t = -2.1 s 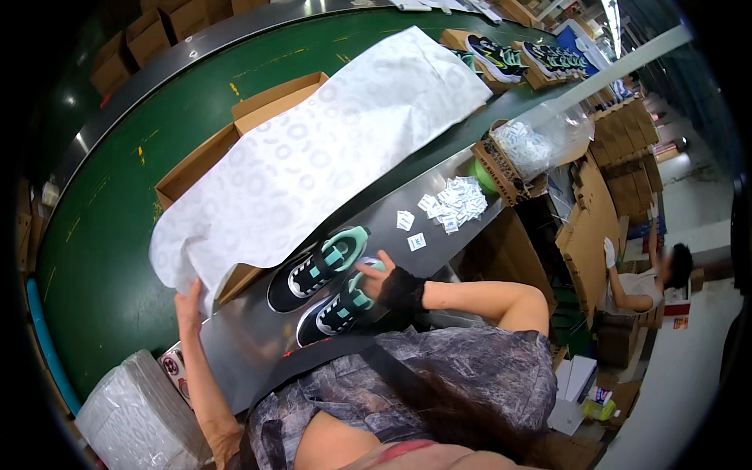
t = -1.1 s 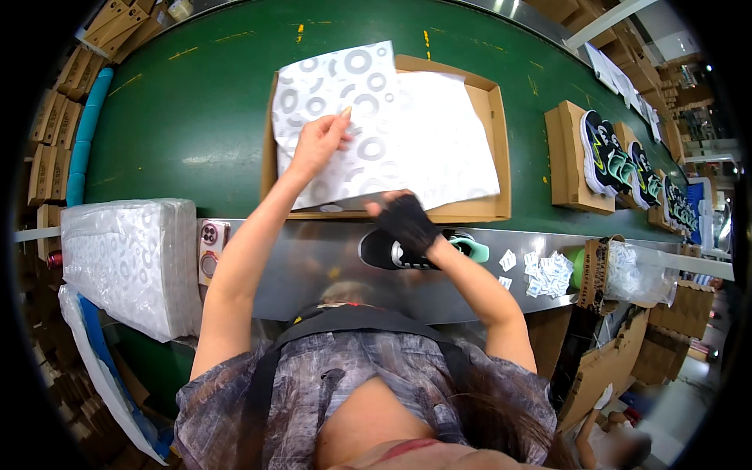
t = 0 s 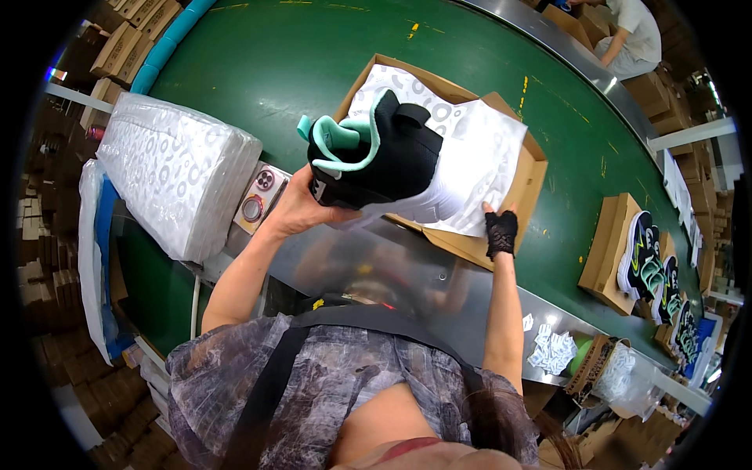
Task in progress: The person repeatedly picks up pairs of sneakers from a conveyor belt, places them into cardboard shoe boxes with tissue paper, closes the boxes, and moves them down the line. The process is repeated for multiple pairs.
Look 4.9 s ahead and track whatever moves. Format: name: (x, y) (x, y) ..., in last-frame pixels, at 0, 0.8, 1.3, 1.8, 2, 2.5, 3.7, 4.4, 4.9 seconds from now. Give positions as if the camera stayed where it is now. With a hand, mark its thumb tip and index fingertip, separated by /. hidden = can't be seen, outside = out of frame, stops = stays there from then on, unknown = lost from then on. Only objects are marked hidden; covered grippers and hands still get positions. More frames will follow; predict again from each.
cardboard shoe box: (441, 159) (458, 167) (437, 136) (439, 145) (436, 151) (173, 222) hidden hidden hidden
black and mint sneaker: (382, 162) (429, 125) hidden hidden hidden hidden hidden hidden hidden
cardboard shoe box: (611, 253) (611, 253) (611, 253) (611, 253) (611, 253) (611, 253) (611, 253) (606, 260) (563, 248)
small white desiccant packet: (527, 321) (527, 321) (527, 321) (527, 321) hidden hidden (525, 343) (458, 298) (439, 287)
left hand: (353, 217)/(346, 169) (431, 163)/(432, 159) (341, 134)/(375, 154) (384, 155)/(387, 160) (382, 150)/(400, 160) (160, 298)/(169, 279) (466, 288)/(466, 286) (461, 298)/(458, 300) (445, 289)/(440, 292)
right hand: (483, 205)/(509, 203) (424, 285)/(419, 266) (455, 221)/(455, 193) (446, 218)/(442, 192) (460, 222)/(448, 188) (498, 270)/(510, 248) (517, 335)/(521, 336) (596, 282)/(587, 287) (537, 298)/(562, 281)

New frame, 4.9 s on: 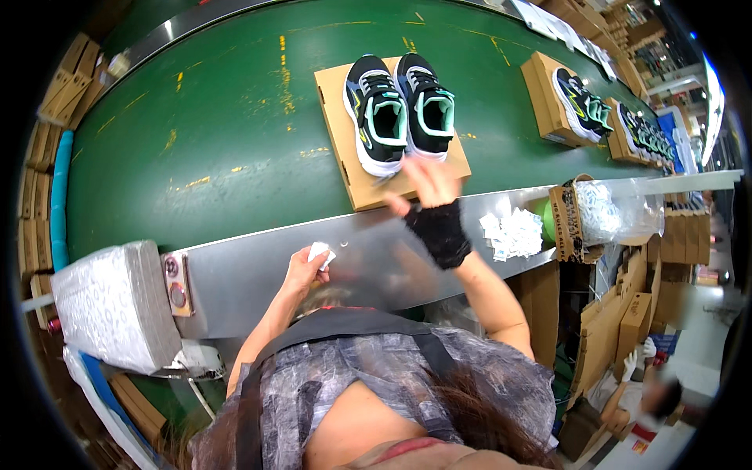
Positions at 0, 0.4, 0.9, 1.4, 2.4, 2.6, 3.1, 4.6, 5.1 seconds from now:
cardboard shoe box: (388, 135) (388, 135) (388, 135) (366, 136) (327, 149) stops
black and mint sneaker: (375, 114) (369, 118) (293, 294) (306, 292) (306, 292) (306, 292) (306, 292) (306, 292) (292, 286)
black and mint sneaker: (425, 106) (408, 91) (299, 251) (309, 246) stops
patterned tissue paper sheet: hidden hidden hidden hidden hidden hidden hidden (322, 179) (342, 145)
small white desiccant packet: (321, 254) (295, 265) (245, 207) (273, 162) (269, 200) (269, 200) (269, 200) hidden hidden
left hand: (327, 252)/(327, 257) (299, 259)/(301, 264) (247, 205)/(250, 206) (274, 164)/(277, 168) (289, 221)/(308, 254) (187, 238)/(193, 236) (132, 297)/(119, 300) (191, 186)/(183, 194) (228, 165)/(229, 167)
right hand: (385, 200)/(400, 164) (379, 132)/(396, 117) (338, 305)/(333, 284) (357, 204)/(365, 168) (308, 261)/(303, 239) (304, 252)/(305, 247) (361, 228)/(367, 230) (509, 216)/(508, 211) (325, 304)/(331, 301)

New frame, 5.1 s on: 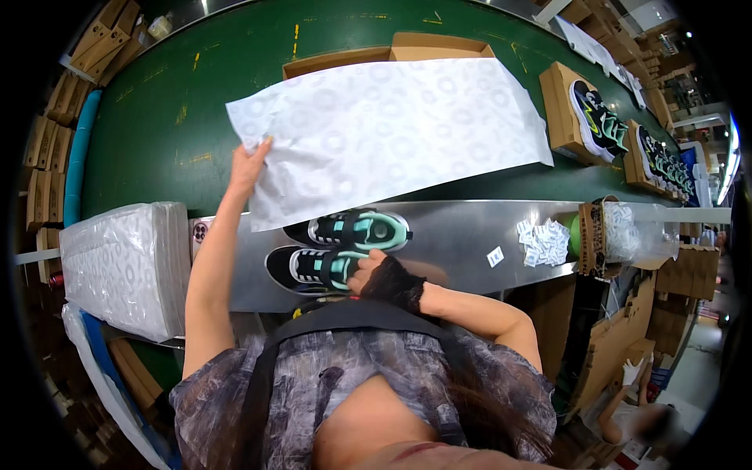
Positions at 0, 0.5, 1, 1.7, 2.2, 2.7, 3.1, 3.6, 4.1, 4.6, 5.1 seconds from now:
cardboard shoe box: (394, 56) (394, 56) (394, 56) (394, 56) (353, 116) (331, 126) (319, 129) (144, 343) hidden hidden hidden
black and mint sneaker: (323, 269) (332, 122) hidden hidden hidden hidden hidden hidden hidden hidden hidden
black and mint sneaker: (349, 230) (349, 230) (349, 230) (339, 217) (329, 127) hidden hidden hidden hidden hidden hidden
patterned tissue paper sheet: (388, 135) (364, 105) (385, 115) (355, 111) (355, 111) hidden hidden hidden hidden hidden hidden
cardboard shoe box: (568, 115) (568, 115) (568, 115) (568, 115) (568, 115) (568, 115) (568, 115) (568, 115) (568, 115) (559, 113) (471, 142)
left hand: (269, 143)/(269, 146) (245, 101)/(254, 102) (328, 157)/(319, 130) (330, 247)/(308, 183) (307, 99)/(313, 108) (276, 145)/(283, 152) (262, 137)/(291, 135) (177, 404)/(171, 385) (206, 311)/(216, 296) (301, 255)/(306, 265) (307, 252)/(311, 261)
right hand: (357, 289)/(363, 286) (332, 140)/(337, 144) (419, 218)/(423, 218) (387, 190)/(371, 202) (397, 174)/(404, 181) (394, 189)/(373, 162) (392, 172)/(364, 147) (404, 174)/(400, 153) (440, 183)/(446, 171) (549, 138)/(544, 145) (454, 185)/(449, 180)

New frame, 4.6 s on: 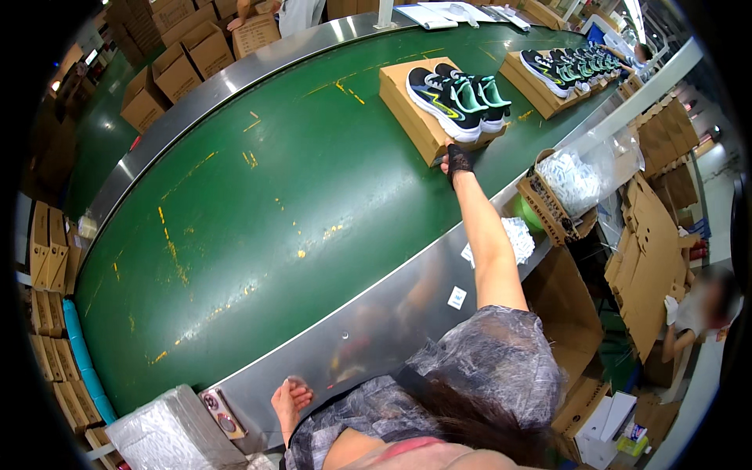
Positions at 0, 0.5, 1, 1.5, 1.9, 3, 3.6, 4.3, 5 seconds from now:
cardboard shoe box: (435, 112) (339, 233) (339, 233) (339, 233) (345, 212) (309, 197) (332, 201) stops
black and mint sneaker: (444, 103) (444, 103) (343, 218) (309, 381) (324, 393) stops
black and mint sneaker: (476, 94) (476, 94) (387, 173) (311, 340) (328, 350) stops
left hand: (285, 380)/(294, 385) (288, 375)/(297, 380) (291, 373)/(300, 374) (266, 344)/(258, 333) (298, 314)/(296, 302) (224, 326)/(218, 308) (235, 327)/(218, 315) (190, 420)/(177, 422) (142, 388)/(137, 374)
right hand: (444, 139)/(445, 149) (358, 270)/(358, 263) (370, 262)/(374, 230) (354, 391)/(349, 374) (348, 282)/(337, 257) (424, 200)/(421, 194) (303, 294)/(303, 253) (309, 322)/(308, 315) (273, 373)/(243, 337)

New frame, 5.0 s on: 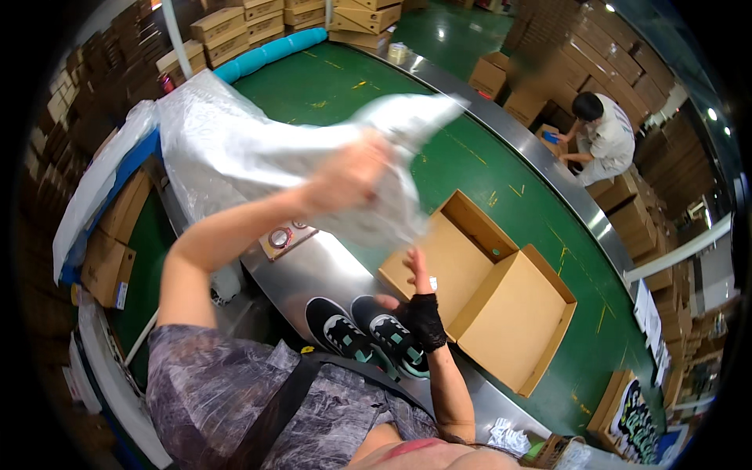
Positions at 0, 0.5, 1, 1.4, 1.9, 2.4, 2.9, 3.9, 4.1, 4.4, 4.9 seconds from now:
cardboard shoe box: (482, 291) (482, 291) (482, 291) (482, 291) (482, 291) (482, 291) (482, 291) (454, 281) (492, 281) (448, 257) (439, 242)
black and mint sneaker: (347, 337) (347, 337) (347, 337) (350, 344) (450, 247) hidden hidden hidden hidden hidden hidden
black and mint sneaker: (391, 336) (391, 336) (391, 336) (391, 336) (391, 336) (391, 336) (395, 334) (449, 261) (471, 267) hidden hidden
patterned tissue paper sheet: (335, 164) (457, 271) (466, 334) (472, 275) (438, 263) (456, 266) (455, 271) (463, 278) (463, 278) hidden hidden
left hand: (381, 160)/(389, 153) (437, 265)/(448, 241) (355, 231)/(347, 238) (379, 154)/(373, 151) (359, 148)/(354, 147) (456, 184)/(454, 197) (419, 273)/(428, 248) (451, 263)/(437, 269) (443, 237)/(441, 244) (416, 236)/(412, 237) (398, 223)/(416, 231)
right hand: (386, 298)/(415, 264) (574, 353)/(563, 358) (541, 416)/(559, 428) (379, 381)/(382, 369) (429, 328)/(440, 324) (397, 289)/(404, 272) (406, 364)/(419, 347) (437, 336)/(435, 332) (469, 330)/(479, 330) (452, 330)/(455, 299) (486, 313)/(506, 291)

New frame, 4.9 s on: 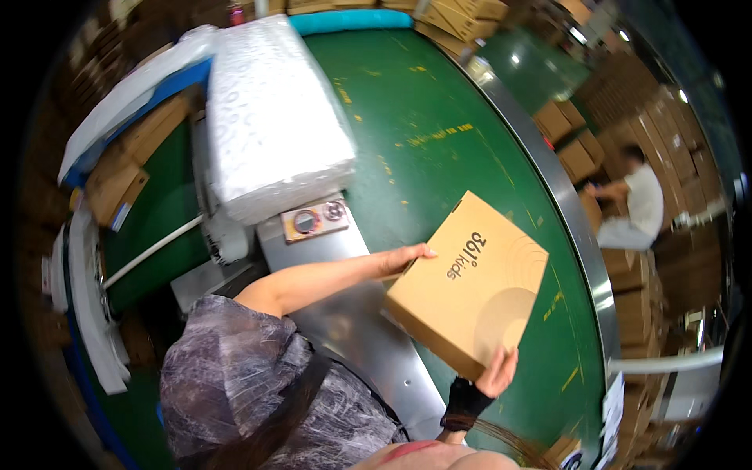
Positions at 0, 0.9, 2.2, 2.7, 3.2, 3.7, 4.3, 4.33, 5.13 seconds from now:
cardboard shoe box: (468, 286) (142, 218) hidden hidden hidden hidden hidden hidden hidden
cardboard shoe box: (551, 466) (551, 466) (551, 466) (551, 466) (551, 466) (551, 466) (563, 450) (563, 449) (518, 365)
pair of black and mint sneakers: outside outside outside outside outside (561, 456) (558, 456) (558, 454) (525, 377)
small white desiccant packet: hidden hidden (424, 444) (429, 424) (433, 401) stops
left hand: (436, 251)/(447, 262) (158, 219)/(170, 223) (367, 326)/(383, 306) (389, 353)/(403, 337) (415, 363)/(412, 360) (405, 368)/(408, 364) (409, 374)/(413, 370) (410, 375)/(414, 370) (421, 348)/(423, 342)
right hand: (481, 364)/(507, 351) (435, 362)/(442, 362) (414, 423)/(423, 428) (412, 414)/(414, 413) (499, 416)/(500, 416) (555, 466)/outside (554, 461)/(551, 466) (553, 459)/(550, 463) (493, 363)/(498, 368)

